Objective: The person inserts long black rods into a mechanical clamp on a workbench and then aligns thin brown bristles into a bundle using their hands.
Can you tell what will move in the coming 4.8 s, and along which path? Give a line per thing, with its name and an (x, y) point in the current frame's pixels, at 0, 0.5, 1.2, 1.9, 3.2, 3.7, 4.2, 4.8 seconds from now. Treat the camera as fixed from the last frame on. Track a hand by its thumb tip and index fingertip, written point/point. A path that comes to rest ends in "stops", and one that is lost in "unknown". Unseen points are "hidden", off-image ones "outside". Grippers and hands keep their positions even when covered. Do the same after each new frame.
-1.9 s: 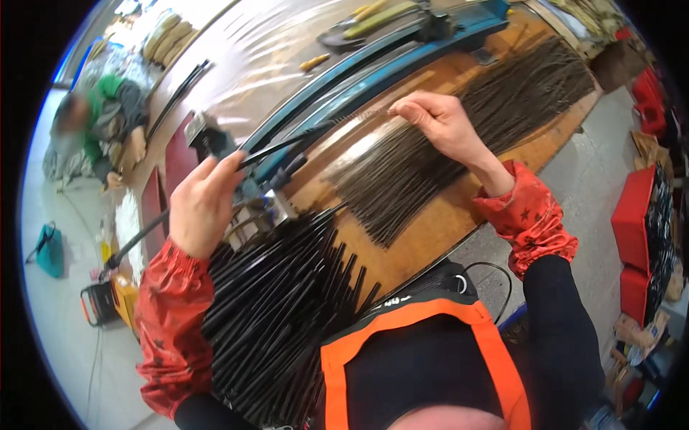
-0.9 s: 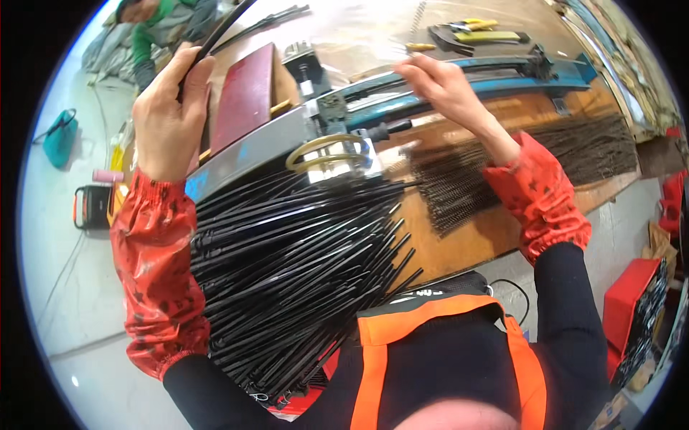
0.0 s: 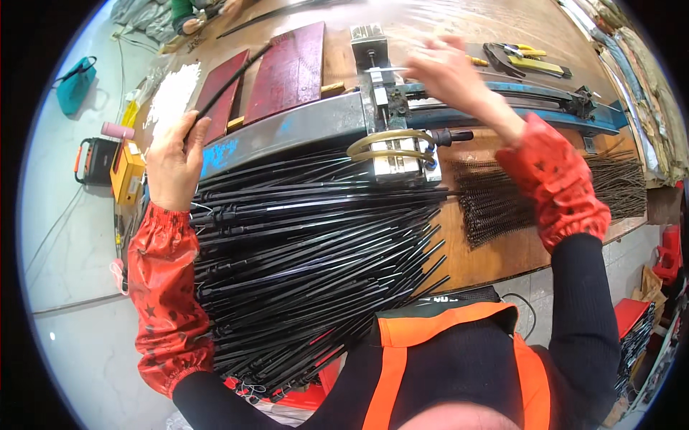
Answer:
long black rod: (194, 124) (290, 107) (286, 116) (296, 99) hidden (278, 8) stops
long black rod: hidden hidden hidden hidden (346, 198) (371, 191) (415, 191) (449, 110)
thin brown coil spring: hidden hidden hidden hidden (536, 188) (552, 190) (542, 188) (550, 152)
left hand: (205, 123)/(197, 116) (347, 95)/(334, 91) (341, 101)/(335, 90) (339, 96)/(330, 95) (354, 211)/(377, 187) (375, 206)/(402, 184) (407, 203)/(430, 182) (463, 130)/(474, 117)
right hand: (408, 69)/(411, 68) (545, 91)/(546, 90) (514, 105)/(510, 81) (458, 137)/(455, 128) (469, 189)/(462, 178) (483, 179)/(478, 181) (481, 203)/(491, 163) (521, 130)/(532, 102)

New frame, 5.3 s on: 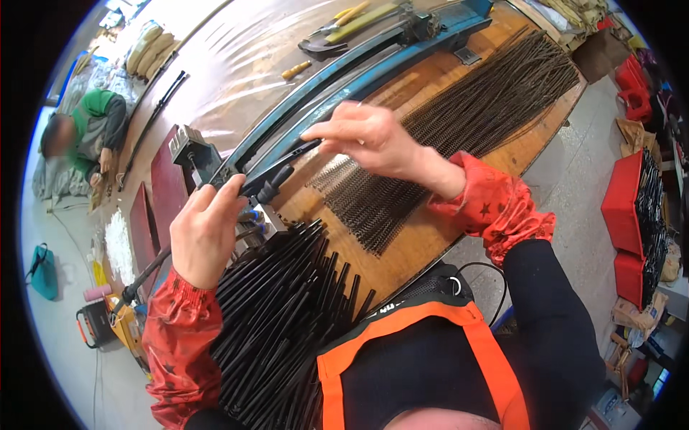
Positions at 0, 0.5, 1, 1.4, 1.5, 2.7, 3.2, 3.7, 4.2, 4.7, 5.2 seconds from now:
long black rod: (215, 206) (122, 220) (112, 300) (120, 297) (124, 297) (158, 263) (173, 233) (184, 216) (160, 231) (143, 217) (125, 202)
thin brown coil spring: (355, 127) (209, 79) (192, 104) hidden hidden hidden hidden hidden hidden hidden hidden
left hand: (237, 202)/(240, 180) (129, 221)/(123, 201) (122, 286)/(112, 274) (132, 283)/(120, 272) (135, 287)/(124, 275) (203, 197)/(201, 191) (202, 200)/(199, 199) (200, 203)/(196, 207) (180, 199)/(177, 196) (259, 268)/(243, 257) (266, 278)/(258, 264)
right hand: (323, 147)/(305, 135) (353, 103)/(349, 97) (187, 185)/(186, 177) (195, 201)/(198, 194) (215, 159)/(215, 158) (362, 49)/(362, 45) (317, 161)/(305, 147) (307, 181)/(298, 165) (332, 175)/(332, 164) (330, 190)/(335, 178) (336, 218)/(331, 210)

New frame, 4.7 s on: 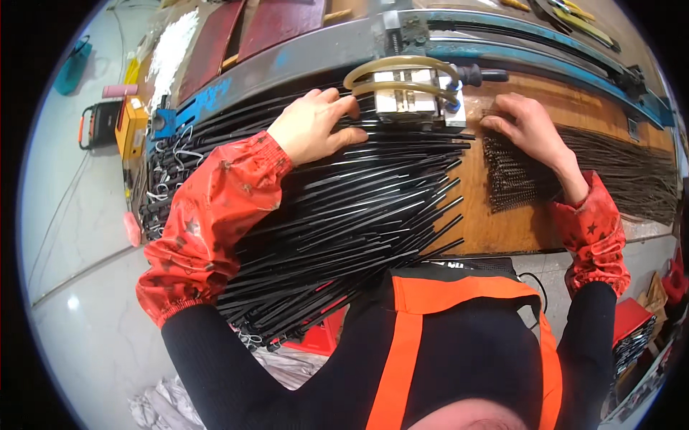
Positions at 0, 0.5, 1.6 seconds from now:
long black rod: hidden (341, 140) (526, 52)
thin brown coil spring: hidden (574, 169) (606, 139)
left hand: (361, 136)/(347, 113) (376, 153)/(382, 131) (544, 80)/(564, 73)
right hand: (488, 121)/(498, 116) (493, 152)/(491, 141) (610, 130)/(624, 116)

